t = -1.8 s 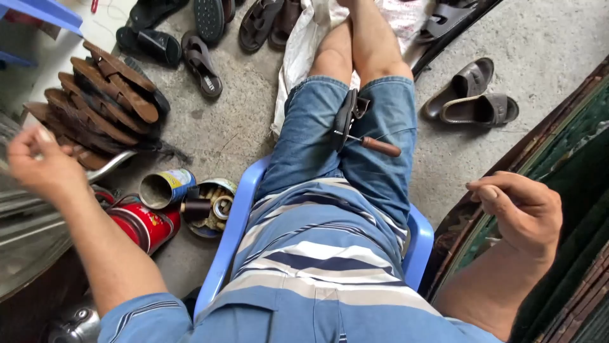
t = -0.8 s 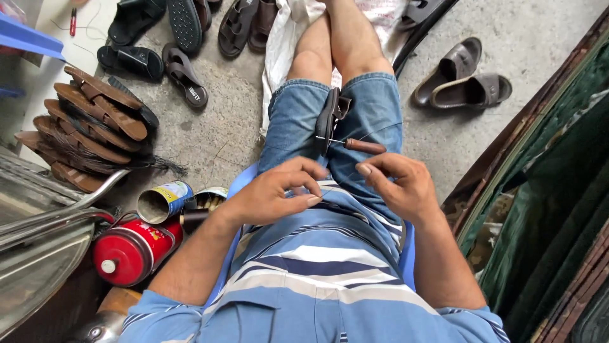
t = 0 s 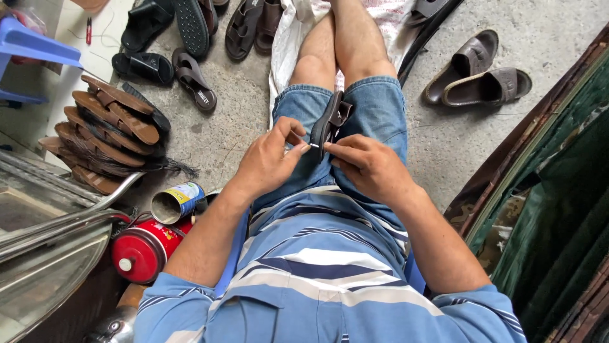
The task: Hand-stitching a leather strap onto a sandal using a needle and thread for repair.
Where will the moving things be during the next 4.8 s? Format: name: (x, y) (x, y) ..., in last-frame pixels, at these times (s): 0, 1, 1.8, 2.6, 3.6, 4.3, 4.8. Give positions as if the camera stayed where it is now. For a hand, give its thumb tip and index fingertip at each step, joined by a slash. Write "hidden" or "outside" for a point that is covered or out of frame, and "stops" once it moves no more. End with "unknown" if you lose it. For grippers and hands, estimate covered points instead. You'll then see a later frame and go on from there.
wooden-handled stitching awl: (328, 149) hidden hidden hidden (352, 147) hidden hidden
thin dark stitching thread: (310, 146) (334, 149) (335, 153) hidden hidden (300, 154) (300, 154)
left hand: (305, 148)/(300, 133) (321, 163)/(328, 137) (329, 152)/(333, 148) (317, 180)/(321, 158) (252, 157)/(259, 137) (293, 156)/(301, 138) (286, 159)/(301, 139)
right hand: (335, 160)/(325, 148) (388, 161)/(361, 140) (342, 162)/(334, 160) (543, 130)/(544, 129) (332, 140)/(328, 139) (327, 142)/(320, 139) (323, 146)/(318, 143)

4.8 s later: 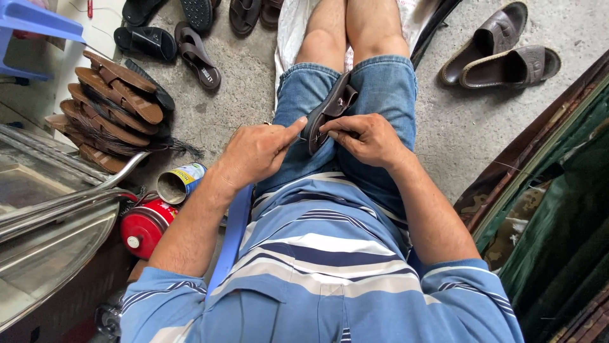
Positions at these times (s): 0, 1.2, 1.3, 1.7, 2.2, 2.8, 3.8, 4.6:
wooden-handled stitching awl: hidden (376, 139) (376, 143) (393, 135) (369, 150) (384, 143) hidden hidden
thin dark stitching thread: (304, 139) hidden hidden hidden hidden hidden hidden (313, 155)
left hand: (288, 143)/(304, 122) (166, 74)/(171, 65) (182, 115)/(181, 128) (229, 189)/(229, 186) (282, 158)/(283, 151) (264, 181)/(277, 176) (285, 168)/(289, 161) (253, 77)/(259, 66)
right hand: (328, 131)/(322, 127) (359, 142)/(352, 125) (358, 142)/(352, 125) (374, 130)/(374, 104) (349, 151)/(345, 129) (363, 138)/(362, 119) (287, 150)/(288, 146) (256, 259)/(233, 254)

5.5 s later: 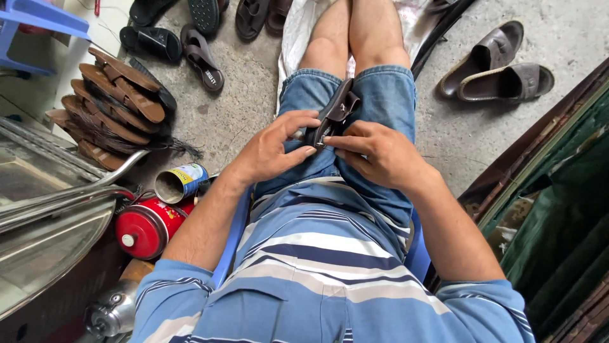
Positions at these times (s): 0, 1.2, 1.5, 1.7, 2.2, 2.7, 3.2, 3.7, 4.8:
left hand: (315, 151)/(320, 122) (317, 149)/(320, 122) (313, 150)/(317, 120) (285, 142)/(294, 130) (299, 142)/(307, 137) (298, 151)/(320, 127) (297, 151)/(326, 145) (326, 151)/(329, 150) (286, 148)/(299, 141)
right hand: (337, 150)/(326, 142) (339, 146)/(322, 139) (324, 142)/(317, 138) (333, 141)/(324, 136) (326, 152)/(316, 144) (327, 156)/(314, 143) (383, 155)/(350, 134) (355, 169)/(345, 121) (374, 148)/(367, 145)

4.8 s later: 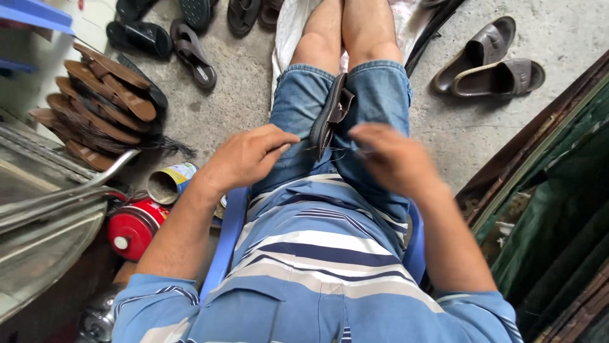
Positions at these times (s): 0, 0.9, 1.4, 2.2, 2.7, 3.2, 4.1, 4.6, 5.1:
wooden-handled stitching awl: hidden hidden (350, 151) hidden hidden (327, 140) (323, 145) hidden hidden
thin dark stitching thread: (318, 149) (304, 144) (357, 137) (455, 123) (455, 123) (290, 148) (309, 145) (328, 143) (346, 141)
left hand: (287, 146)/(299, 139) (295, 143)/(305, 126) (263, 110)/(273, 102) (316, 150)/(325, 118) (317, 151)/(324, 121) (276, 148)/(283, 138) (307, 153)/(311, 127) (300, 145)/(327, 139) (331, 147)/(337, 141)
right hand: (374, 145)/(367, 142) (330, 135)/(324, 131) (341, 159)/(332, 135) (344, 143)/(324, 133) (335, 147)/(323, 141) (338, 145)/(329, 139) (332, 153)/(324, 145) (364, 164)/(340, 141) (383, 151)/(367, 118)

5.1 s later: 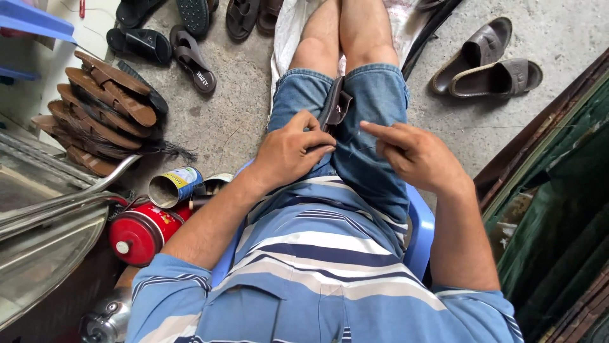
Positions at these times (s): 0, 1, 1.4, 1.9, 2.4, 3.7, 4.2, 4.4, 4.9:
dark brown leather sandal with black sole: (333, 109) (330, 117) (330, 117) (328, 111) (322, 115) (363, 97) (368, 105) (376, 107) (376, 107)
thin dark stitching thread: (344, 143) (317, 143) (305, 144) (304, 146) hidden (370, 123) hidden hidden hidden
left hand: (330, 149)/(335, 143) (301, 158)/(311, 151) (287, 143)/(292, 144) (296, 142)/(303, 125) (282, 130)/(298, 121) (367, 126)/(364, 116) (357, 122)/(356, 118) (323, 118)/(323, 121) (301, 115)/(294, 123)
right hand: (381, 153)/(365, 121) outside (335, 138)/(329, 135) (334, 129)/(327, 128) (332, 134)/(325, 128) (377, 133)/(380, 119) (367, 137)/(374, 123) (364, 152)/(369, 135) (508, 222)/(509, 213)

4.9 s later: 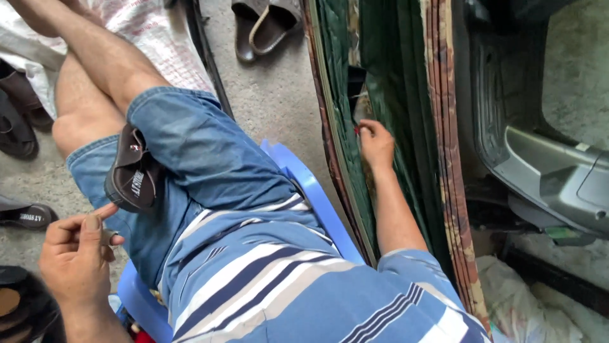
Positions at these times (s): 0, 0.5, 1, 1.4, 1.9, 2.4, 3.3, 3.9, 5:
dark brown leather sandal with black sole: (133, 171) (106, 184) (118, 170) (116, 171) (120, 169) (124, 163) (126, 162) (123, 164) (136, 158)
wooden-handled stitching awl: hidden hidden hidden hidden hidden (209, 175) (215, 166) (207, 167) (246, 140)
red thread snips: (358, 130) (343, 126) (319, 120) (198, 170) (188, 171) (188, 166) (190, 159) (183, 161) (232, 144)
thin dark stitching thread: hidden hidden hidden (163, 188) (167, 182) (175, 173) (178, 173) (181, 177) hidden
left hand: (91, 214)/(93, 225) (144, 219)/(102, 192) (164, 189)/(157, 185) (162, 194)/(158, 191) (169, 193)/(168, 192) (175, 186)/(175, 183) (177, 186)/(177, 182) (184, 189)/(183, 182) (204, 203)/(207, 198)
right hand: (366, 129)/(362, 121) (352, 144)/(350, 139) (321, 126)/(320, 114) (202, 178)/(184, 160) (192, 176)/(173, 162) (200, 169)/(180, 161) (200, 159)/(183, 152) (199, 167)/(179, 157) (225, 133)/(225, 134)

